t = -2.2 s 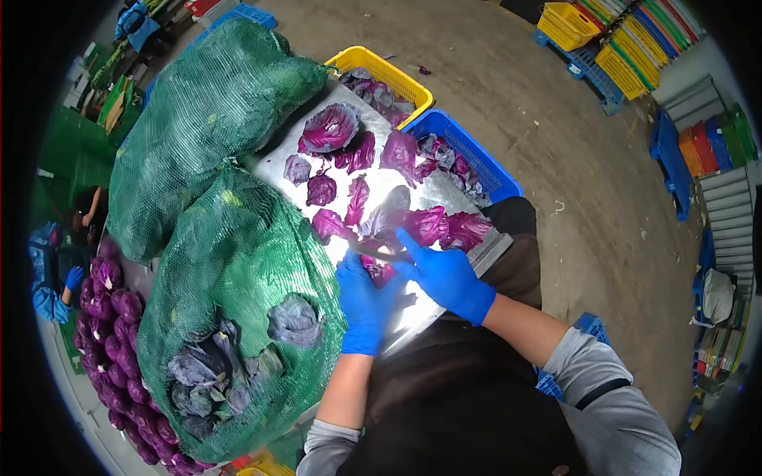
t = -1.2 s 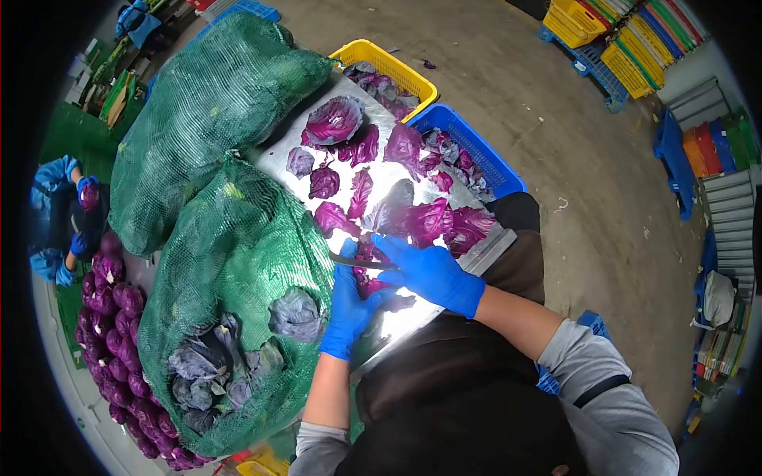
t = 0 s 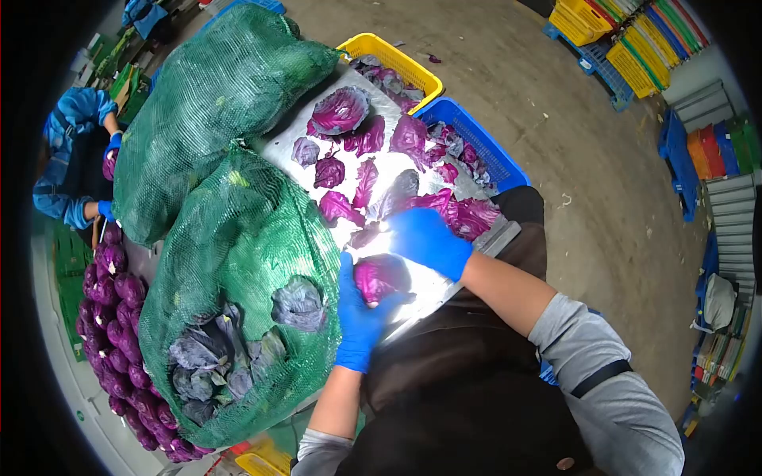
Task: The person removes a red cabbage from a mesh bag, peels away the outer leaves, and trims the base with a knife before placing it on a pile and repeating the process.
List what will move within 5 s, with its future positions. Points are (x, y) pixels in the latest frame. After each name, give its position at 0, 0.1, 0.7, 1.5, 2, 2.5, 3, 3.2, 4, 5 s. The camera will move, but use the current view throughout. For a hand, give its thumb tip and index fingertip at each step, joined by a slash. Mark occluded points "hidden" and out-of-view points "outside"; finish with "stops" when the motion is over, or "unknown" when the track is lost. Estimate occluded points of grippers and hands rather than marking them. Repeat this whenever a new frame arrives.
curved knife: (381, 226) (403, 218) (415, 229) (400, 235) (324, 284) (344, 284) (371, 251) (371, 244) (332, 252) (340, 272)
red cabbage: (377, 281) (367, 280) (368, 279) (344, 276) (338, 278) (352, 272) (346, 279) (349, 282) (347, 284) (359, 288)
left hand: (407, 297)/(355, 251) (389, 291)/(348, 259) (384, 295)/(352, 258) (329, 289)/(328, 250) (324, 278)/(327, 250) (321, 270)/(327, 258) (305, 268)/(340, 246) (304, 275)/(334, 254) (312, 274)/(333, 258) (327, 271)/(351, 257)
right hand: (387, 243)/(389, 236) (401, 238)/(403, 229) (416, 242)/(408, 229) (401, 227)/(401, 221) (354, 286)/(334, 266) (385, 290)/(368, 268) (368, 291)/(352, 231) (361, 274)/(355, 241) (365, 282)/(353, 253) (374, 292)/(357, 264)

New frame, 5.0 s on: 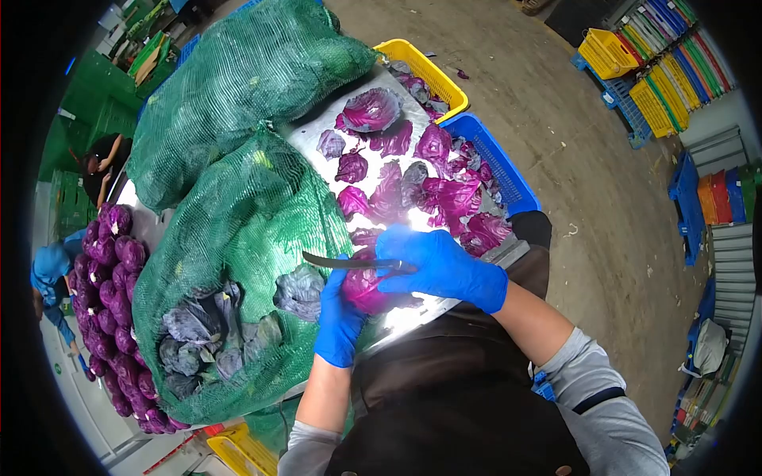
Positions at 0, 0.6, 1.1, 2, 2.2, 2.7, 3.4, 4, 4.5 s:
curved knife: (357, 263) (391, 253) (451, 209) (426, 199) (424, 193) (412, 228) (422, 222) (380, 283) (455, 219)
red cabbage: (371, 282) (342, 285) (199, 310) (135, 388) (115, 398) (122, 395) hidden hidden hidden
red cabbage: (190, 321) (190, 321) (190, 321) (190, 321) (190, 321) (190, 321) (199, 325) (321, 272) (405, 212)
left hand: (341, 261)/(365, 252) (308, 266)/(342, 247) (185, 310)/(197, 281) (131, 408)/(130, 393) (110, 412)/(108, 398) (126, 374)/(131, 364) (199, 309)/(190, 302) (273, 260)/(295, 245) (408, 220)/(377, 198)
right hand: (387, 287)/(375, 257) (401, 271)/(400, 266) (444, 198)/(443, 199) (421, 210)/(418, 214) (425, 217)/(422, 221) (405, 232)/(404, 238) (418, 238)/(415, 240) (365, 301)/(364, 257) (446, 223)/(451, 209)

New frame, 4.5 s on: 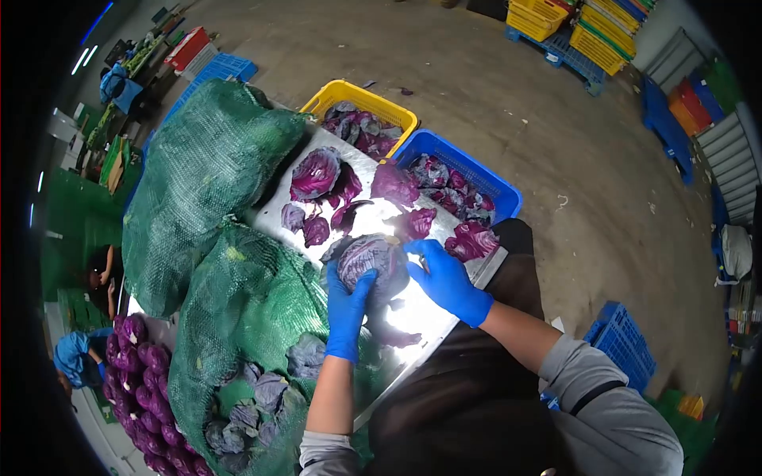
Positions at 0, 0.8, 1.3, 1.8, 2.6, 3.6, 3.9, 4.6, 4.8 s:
curved knife: (417, 256) (411, 257) (408, 257) (400, 256) (392, 235) (367, 278) (370, 280) (360, 294) (411, 268)
red cabbage: (369, 264) (370, 245) (385, 274) (384, 276) (386, 281) (367, 301) (368, 298) (358, 310) (357, 311)
purple cabbage leaf: hidden hidden hidden hidden hidden hidden hidden (400, 229) (420, 225)
left hand: (373, 273)/(343, 259) (363, 234)/(343, 236) (387, 274)/(362, 259) (400, 281)/(373, 256) (402, 293)/(353, 269) (401, 309)/(349, 278) (401, 301)/(365, 281) (390, 324)/(342, 295) (381, 329)/(333, 301)
right hand: (408, 264)/(410, 248) (411, 261)/(412, 262) (422, 278)/(408, 244) (419, 273)/(404, 244) (401, 251)/(402, 228) (384, 298)/(377, 267) (385, 288)/(387, 272) (374, 312)/(368, 289) (414, 277)/(410, 262)

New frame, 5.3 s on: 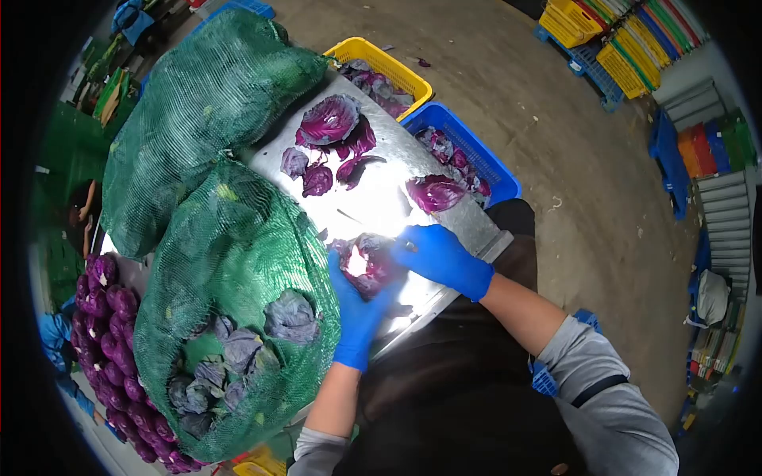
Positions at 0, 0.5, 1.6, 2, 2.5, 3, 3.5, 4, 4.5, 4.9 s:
curved knife: (379, 232) (374, 240) (357, 229) (385, 245) (356, 250) (361, 272) (364, 256) (442, 212) (369, 247) (365, 251)
red cabbage: (366, 265) (378, 256) (362, 269) (376, 270) (384, 272) (382, 275) (382, 281) (365, 294) (354, 285) (352, 292)
left hand: (401, 287)/(345, 249) (404, 264)/(371, 231) (386, 280)/(346, 251) (397, 285)/(356, 247) (412, 286)/(373, 247) (412, 298)/(370, 243) (410, 310)/(355, 247) (382, 323)/(338, 272) (375, 297)/(334, 264) (371, 308)/(335, 269)
right hand: (394, 256)/(396, 245) (406, 253)/(399, 235) (382, 246)/(379, 211) (390, 255)/(386, 222) (388, 267)/(383, 249) (393, 273)/(381, 254) (392, 270)/(390, 250) (447, 230)/(455, 227) (370, 281)/(366, 252) (377, 283)/(369, 258)

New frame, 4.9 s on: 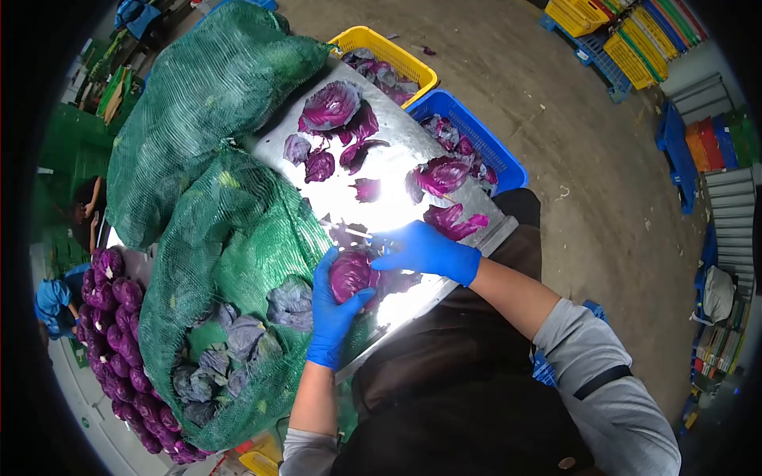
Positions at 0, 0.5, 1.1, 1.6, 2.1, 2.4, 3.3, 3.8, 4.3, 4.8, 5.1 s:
curved knife: (367, 236) (389, 214) (382, 223) (361, 254) (392, 237) (450, 180) (375, 236) (437, 164) (399, 190) (366, 235) (405, 178)
red cabbage: (354, 277) (368, 285) (372, 254) (363, 252) (379, 255) (353, 256) (347, 271) (316, 255) (337, 276) (345, 271) (355, 259)
left hand: (372, 293)/(336, 254) (383, 304)/(351, 257) (387, 268)/(350, 232) (371, 256)/(346, 226) (351, 240)/(363, 231) (317, 248)/(349, 232) (306, 258)/(340, 236) (293, 259)/(314, 236) (312, 264)/(331, 244) (299, 258)/(330, 241) (310, 250)/(346, 237)
right hand: (378, 268)/(371, 242) (392, 222)/(393, 215) (410, 253)/(402, 220) (398, 255)/(382, 237) (413, 242)/(406, 221) (451, 192)/(451, 175) (411, 242)/(389, 225) (446, 192)/(441, 160) (385, 240)/(377, 221) (368, 265)/(361, 241) (389, 235)/(386, 221)

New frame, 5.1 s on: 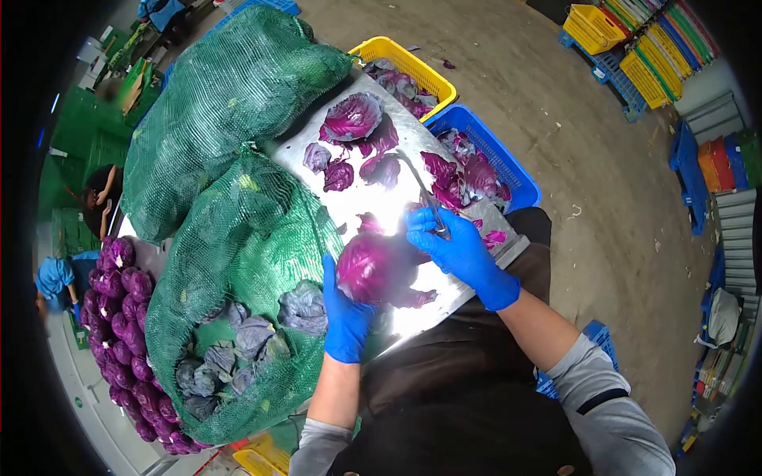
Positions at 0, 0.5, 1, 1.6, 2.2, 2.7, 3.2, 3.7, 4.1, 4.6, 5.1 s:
curved knife: (424, 194) (395, 257) (428, 204) (423, 203) (412, 220) (410, 214) (409, 216) (413, 220) (407, 222) (437, 242) (428, 236)
red cabbage: (370, 269) (332, 280) (200, 321) (112, 395) (124, 406) (121, 419) (124, 412) (124, 412) (124, 412) hidden hidden
small red cabbage: (254, 337) (254, 337) (254, 337) (254, 337) (254, 337) (254, 337) (254, 337) (248, 351) (252, 311) (373, 242) (389, 253)
left hand: (327, 258)/(363, 248) (292, 287)/(326, 260) (201, 334)/(215, 299) (144, 408)/(145, 384) (149, 424)/(151, 410) (147, 441)/(153, 436) (150, 433)/(154, 424) (198, 310)/(193, 303) (229, 320)/(202, 308) (402, 259)/(362, 218) (419, 255)/(372, 212)
right hand: (406, 249)/(404, 235) (392, 276)/(390, 270) (416, 215)/(416, 219) (417, 210)/(417, 213) (410, 227)/(412, 231) (408, 228)/(411, 233) (404, 229)/(409, 233) (403, 232)/(407, 236) (398, 241)/(397, 239) (440, 250)/(439, 237) (430, 254)/(434, 247)

